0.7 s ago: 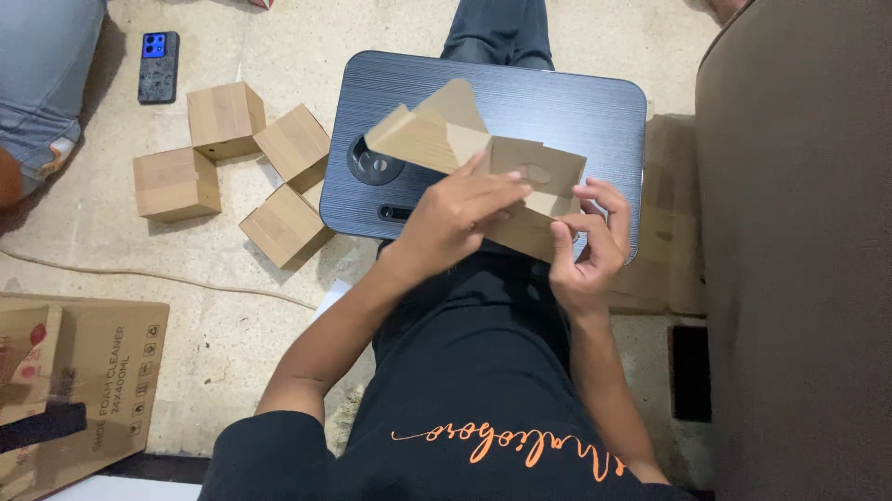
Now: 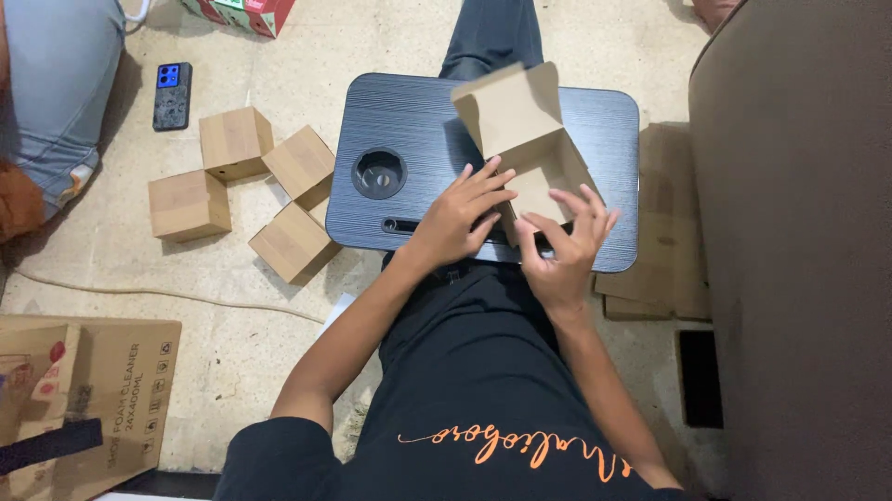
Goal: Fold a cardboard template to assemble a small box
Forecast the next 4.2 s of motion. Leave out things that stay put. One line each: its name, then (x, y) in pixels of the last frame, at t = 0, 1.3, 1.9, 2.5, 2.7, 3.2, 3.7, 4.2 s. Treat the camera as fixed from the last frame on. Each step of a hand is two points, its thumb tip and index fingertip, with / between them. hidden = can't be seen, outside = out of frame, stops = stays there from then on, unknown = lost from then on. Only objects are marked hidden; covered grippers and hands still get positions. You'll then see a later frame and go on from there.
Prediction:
small wood-patterned cardboard box with hinged lid: (541, 181) (516, 173) (518, 195) stops
left hand: (501, 218)/(518, 196) (494, 89)/(483, 49) (480, 159)/(490, 128) (482, 167)/(493, 139) (476, 167)/(490, 140) (475, 167)/(486, 139) (472, 171)/(485, 143) (473, 174)/(486, 147)
right hand: (519, 218)/(528, 219) (585, 104)/(578, 98) (577, 163)/(578, 131) (576, 164)/(573, 137) (573, 166)/(570, 142) stops

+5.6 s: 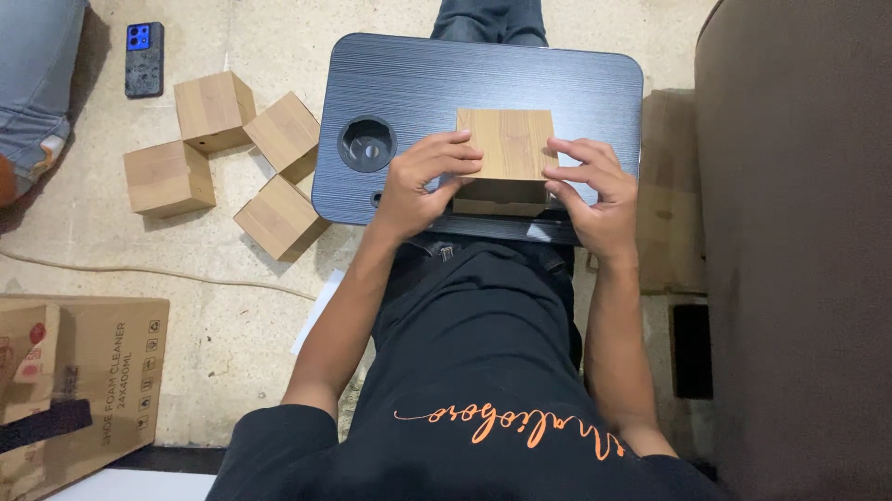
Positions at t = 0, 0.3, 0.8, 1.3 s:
left hand: (477, 175)/(480, 169) (475, 177)/(478, 169) (464, 190)/(465, 183) (461, 194)/(462, 192)
right hand: (542, 180)/(543, 172) (540, 183)/(542, 174) (540, 197)/(539, 187) (538, 203)/(536, 193)

